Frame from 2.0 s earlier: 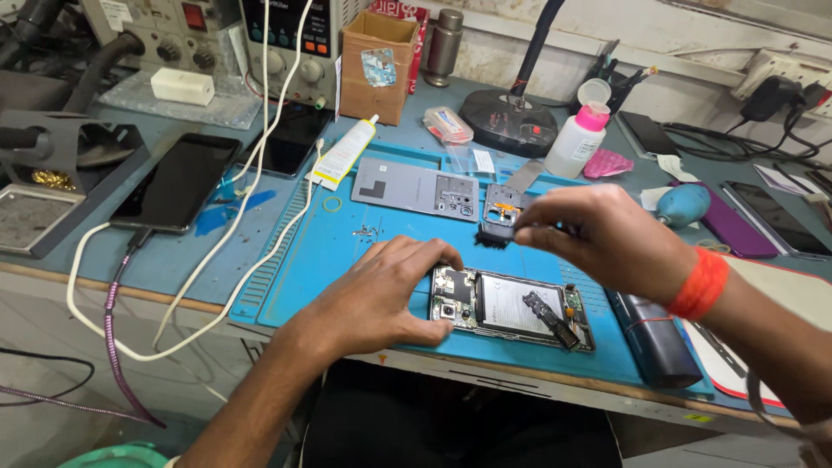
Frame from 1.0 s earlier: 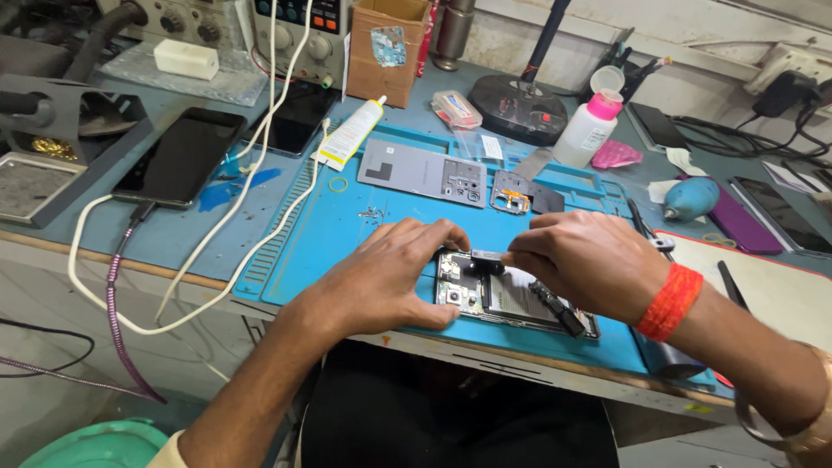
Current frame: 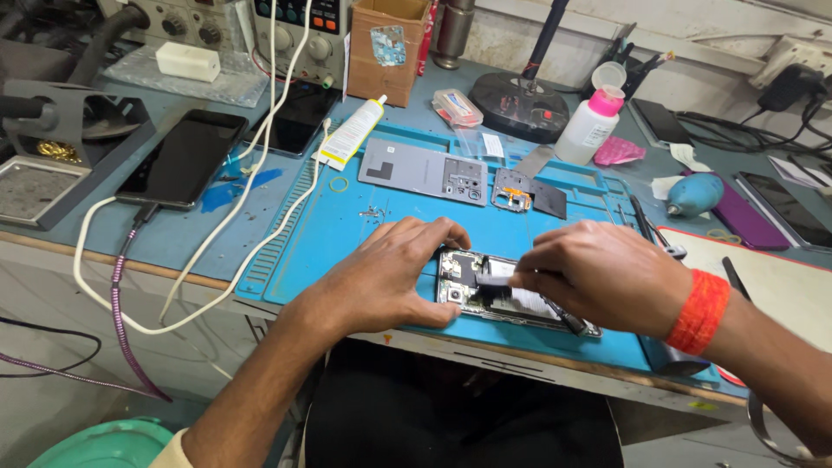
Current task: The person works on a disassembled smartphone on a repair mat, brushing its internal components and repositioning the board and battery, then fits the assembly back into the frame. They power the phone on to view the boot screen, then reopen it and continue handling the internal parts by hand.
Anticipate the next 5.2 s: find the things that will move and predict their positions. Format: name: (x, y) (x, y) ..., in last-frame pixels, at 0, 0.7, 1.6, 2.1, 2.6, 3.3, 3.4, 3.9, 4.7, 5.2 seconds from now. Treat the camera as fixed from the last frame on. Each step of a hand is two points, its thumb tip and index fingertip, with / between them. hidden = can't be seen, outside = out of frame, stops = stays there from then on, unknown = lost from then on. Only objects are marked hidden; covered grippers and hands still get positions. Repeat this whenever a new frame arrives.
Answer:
small black cleaning brush: (504, 281) (501, 273) (501, 283) (498, 268) (494, 280) (498, 266) (499, 289) (500, 266) (496, 255) (496, 255)
right hand: (512, 287)/(519, 281) (508, 282)/(516, 274) (506, 286)/(515, 277) (505, 279)/(513, 273) (500, 285)/(515, 281) (505, 275)/(512, 270) (508, 287)/(511, 281) (509, 271)/(514, 268) (505, 261)/(518, 259) (506, 260)/(515, 260)

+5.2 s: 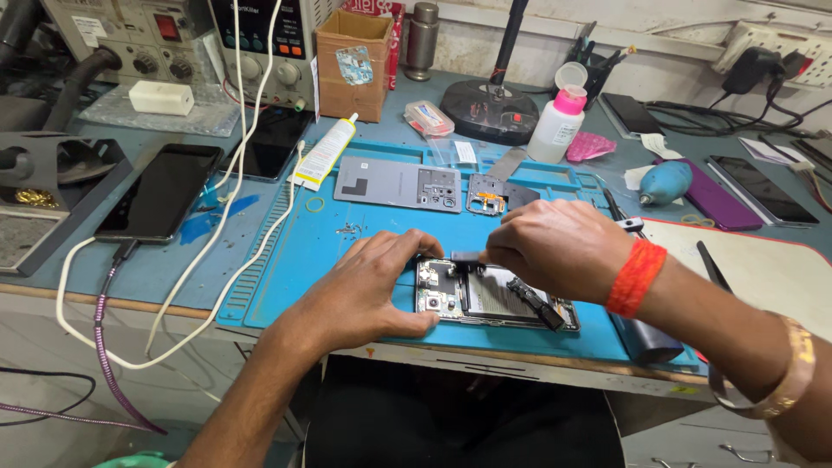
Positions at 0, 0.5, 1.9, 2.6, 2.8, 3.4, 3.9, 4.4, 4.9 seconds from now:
small black cleaning brush: (478, 259) (474, 279) (473, 295) (479, 286) (479, 267) (474, 267) (575, 264) (519, 272) (516, 274)
opened smartphone with exposed battery and board: (495, 294) (495, 296) (494, 302) (495, 298) (494, 294) (494, 296) (481, 296) (430, 290) (433, 291)
left hand: (429, 323)/(434, 255) (427, 325)/(430, 259) (425, 324)/(430, 258) (427, 323)/(430, 256) (428, 324)/(431, 258) (425, 324)/(430, 258) (412, 328)/(418, 261) (361, 314)/(365, 258) (363, 315)/(362, 263)
right hand: (488, 263)/(498, 262) (492, 277)/(498, 274) (486, 291)/(490, 286) (490, 286)/(496, 281) (490, 272)/(494, 266) (487, 270)/(501, 266) (576, 269)/(579, 258) (531, 276)/(526, 266) (529, 272)/(524, 264)

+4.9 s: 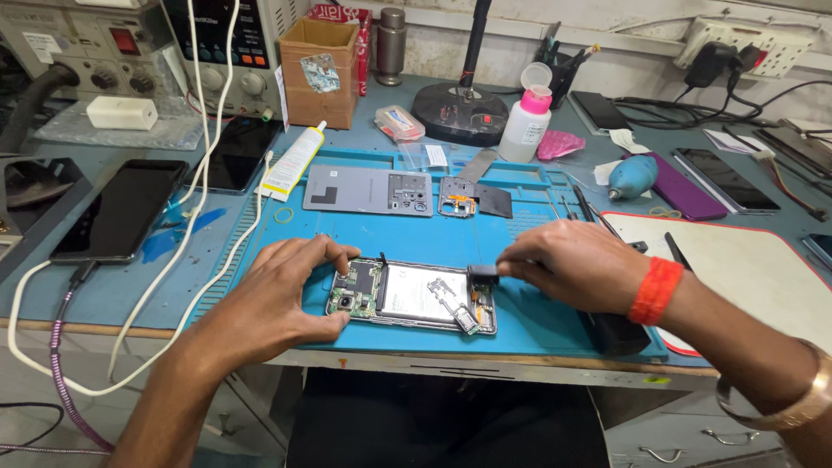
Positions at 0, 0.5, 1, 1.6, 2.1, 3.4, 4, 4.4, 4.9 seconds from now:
small black cleaning brush: (494, 273) (493, 260) (497, 269) (504, 283) (500, 296) (507, 283) (502, 277) (504, 291) (499, 260)
right hand: (506, 271)/(501, 263) (504, 265)/(499, 253) (506, 271)/(501, 265) (516, 286)/(507, 279) (513, 292)/(507, 284) (521, 285)/(513, 276) (513, 283)/(509, 273) (517, 288)/(510, 281) (509, 268)/(505, 256)

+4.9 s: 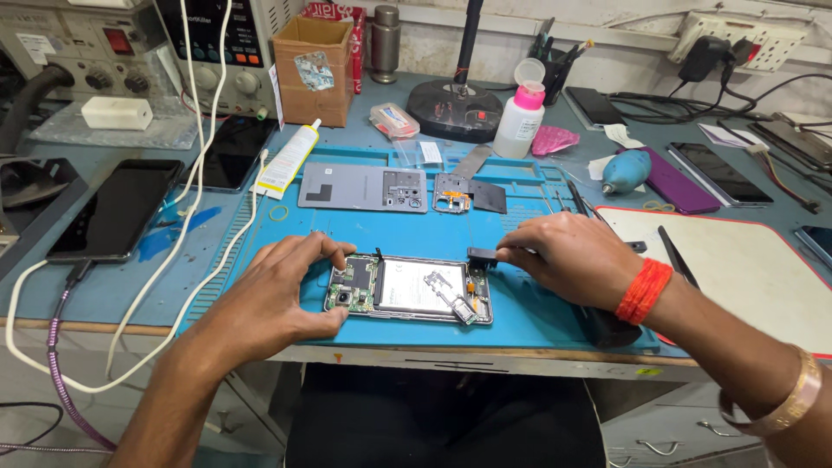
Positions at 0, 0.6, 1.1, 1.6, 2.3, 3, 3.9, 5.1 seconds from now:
small black cleaning brush: (494, 256) (489, 253) (517, 234) (640, 231) (647, 248) (656, 270) stops
opened smartphone with exposed battery and board: (410, 289) (408, 288) (410, 288) (421, 292) (422, 293) (457, 292) (467, 290) (468, 287)
dark gray oblong tool case: (611, 328) (611, 328) (611, 328) (611, 328) (634, 270) (754, 277) stops
left hand: (341, 320)/(337, 266) (341, 321)/(337, 266) (346, 323)/(341, 267) (361, 327)/(358, 267) (358, 328)/(360, 267) (396, 327)/(401, 262) (404, 323)/(425, 271) (409, 321)/(423, 281)
right hand: (504, 264)/(501, 252) (499, 260)/(496, 250) (527, 238)/(518, 230) (638, 245)/(634, 210) (626, 267)/(627, 227) (691, 258)/(719, 211) (539, 264)/(527, 247) (539, 265)/(531, 246)

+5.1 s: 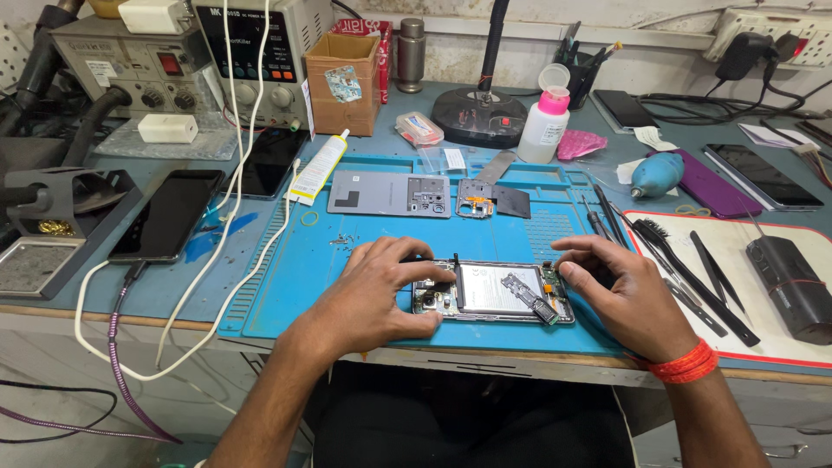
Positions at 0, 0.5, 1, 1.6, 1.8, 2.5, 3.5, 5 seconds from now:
left hand: (433, 324)/(447, 285) (434, 321)/(455, 291) (434, 324)/(445, 295) (435, 320)/(447, 294) (436, 322)/(449, 294) (436, 320)/(442, 286) (441, 320)/(443, 264) (446, 317)/(437, 269)
right hand: (565, 270)/(557, 251) (565, 270)/(556, 250) (565, 269)/(558, 250) (562, 270)/(557, 252) (563, 270)/(556, 251) (561, 269)/(553, 249) (509, 314)/(477, 288) (495, 302)/(460, 295)

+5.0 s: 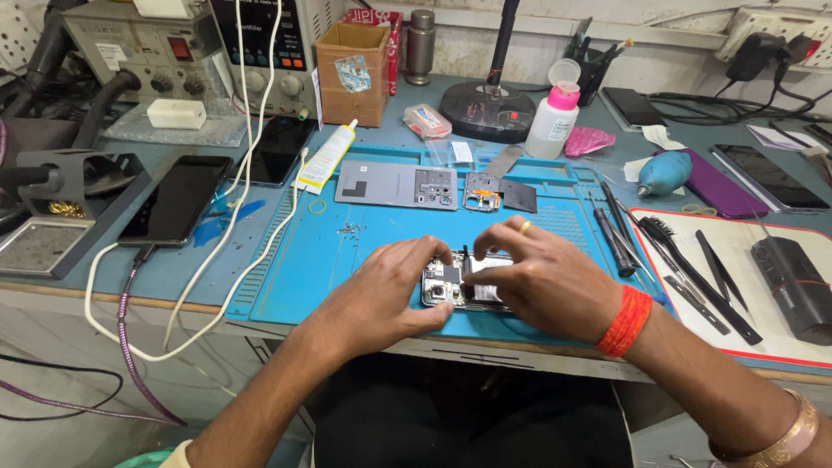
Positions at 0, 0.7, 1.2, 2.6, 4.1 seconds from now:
right hand: (499, 296)/(464, 289) (496, 300)/(467, 288) (499, 286)/(464, 264) (497, 276)/(468, 274) (492, 287)/(467, 267)

